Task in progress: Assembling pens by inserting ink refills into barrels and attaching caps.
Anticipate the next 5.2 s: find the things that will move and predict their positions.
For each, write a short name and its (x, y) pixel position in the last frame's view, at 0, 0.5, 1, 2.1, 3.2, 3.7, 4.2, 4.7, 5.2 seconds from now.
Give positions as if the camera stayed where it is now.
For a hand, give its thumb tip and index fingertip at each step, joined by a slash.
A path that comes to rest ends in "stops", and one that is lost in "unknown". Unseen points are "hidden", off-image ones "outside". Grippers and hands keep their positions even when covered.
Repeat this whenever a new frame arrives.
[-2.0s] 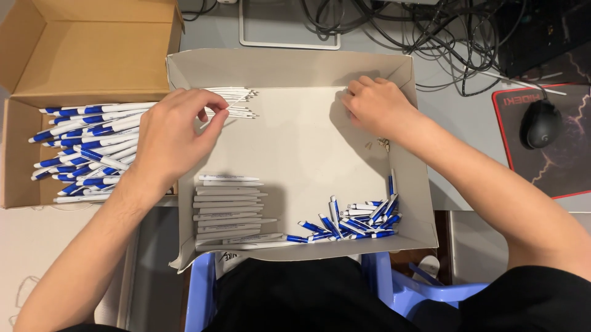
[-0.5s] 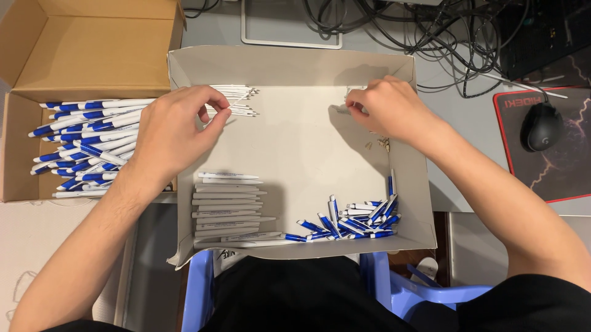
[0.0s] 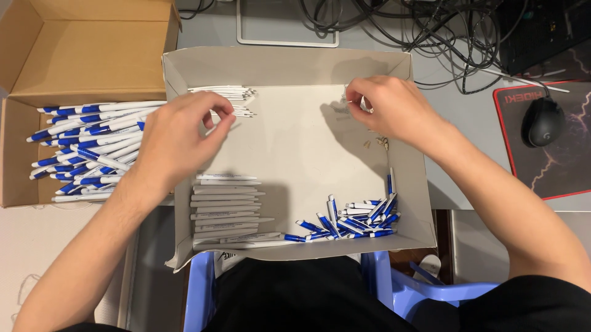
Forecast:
thin white ink refill: (224, 131) (284, 154) (302, 159) (363, 126) (362, 139) (324, 146) hidden hidden hidden
small metal spring: hidden (323, 145) hidden hidden (338, 134) hidden hidden hidden hidden
white pen barrel: (227, 177) hidden hidden (237, 175) (269, 135) (279, 149) (280, 164) (247, 146) (249, 151)
left hand: (225, 118)/(229, 115) (270, 152)/(280, 154) (284, 159)/(285, 161) (225, 172)/(230, 177) (255, 145)/(249, 140) (264, 158)/(258, 155) (270, 174)/(280, 164) (228, 161)/(235, 162) (242, 165)/(232, 170)
right hand: (357, 105)/(355, 101) (343, 145)/(332, 144) (327, 162)/(326, 155) (356, 118)/(355, 117) (351, 137)/(337, 131) (338, 149)/(326, 139) (313, 177)/(299, 147) (348, 191)/(325, 192) (344, 196)/(339, 187)

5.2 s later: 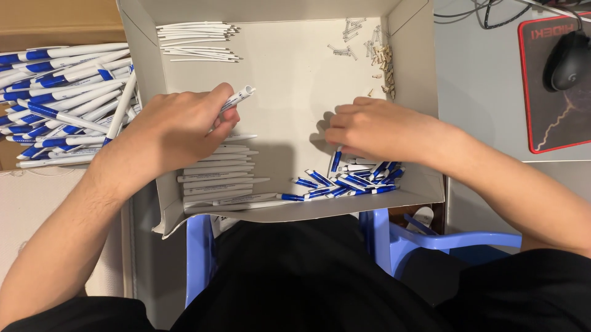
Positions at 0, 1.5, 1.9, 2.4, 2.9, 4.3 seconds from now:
white pen barrel: (235, 101) (257, 83) (261, 87) (259, 86) (264, 92) (264, 95)
blue pen cap with white clip: (336, 160) (277, 104) (278, 112) (278, 113) (278, 117) (287, 113)
left hand: (228, 119)/(216, 125) (272, 109)/(275, 102) (271, 113)/(271, 109) (271, 118)/(248, 115) (271, 122)/(270, 119) (280, 125)/(259, 121)
right hand: (345, 152)/(340, 143) (359, 111)/(364, 112) (372, 98)/(371, 104) (365, 87)/(366, 99) (358, 97)/(361, 91) (295, 115)/(288, 107)

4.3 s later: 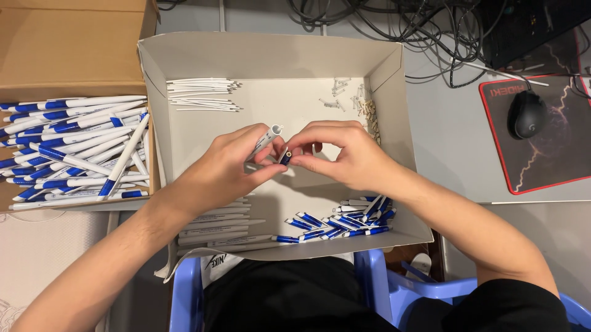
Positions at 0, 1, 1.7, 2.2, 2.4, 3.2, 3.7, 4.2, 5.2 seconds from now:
white pen barrel: (264, 142) (276, 146) (281, 157) (280, 163) (280, 168) (287, 179) (284, 171) (287, 176) (289, 178)
blue pen cap with white clip: (285, 158) (338, 135) (329, 152) (325, 157) (324, 161) (315, 183) (315, 169) (313, 173) (306, 175)
left hand: (278, 169)/(259, 165) (272, 156)/(279, 150) (278, 159)/(283, 161) (281, 166)/(284, 165) (283, 171)/(286, 170) (291, 183)/(292, 180) (290, 175)/(289, 177) (289, 183)/(286, 175) (295, 184)/(294, 177)
right hand: (292, 159)/(286, 152) (332, 134)/(320, 128) (320, 155)/(309, 148) (318, 160)/(307, 154) (320, 166)/(309, 155) (315, 194)/(315, 180) (317, 175)/(303, 167) (320, 179)/(311, 168) (314, 178)/(311, 175)

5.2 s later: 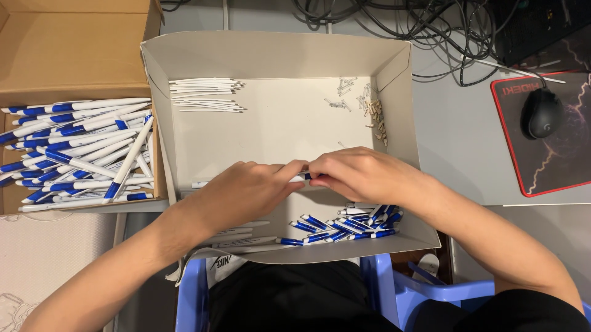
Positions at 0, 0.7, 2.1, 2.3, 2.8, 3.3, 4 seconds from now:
left hand: (298, 185)/(297, 178) (293, 180)/(293, 172) (296, 186)/(298, 175) (295, 186)/(295, 177) (299, 188)/(297, 177) (300, 190)/(303, 172) (286, 174)/(304, 160)
right hand: (318, 179)/(314, 176) (320, 175)/(311, 165) (319, 178)/(325, 181) (317, 178)/(329, 183) (317, 181)/(330, 183) (319, 173)/(324, 176) (321, 166)/(331, 176)

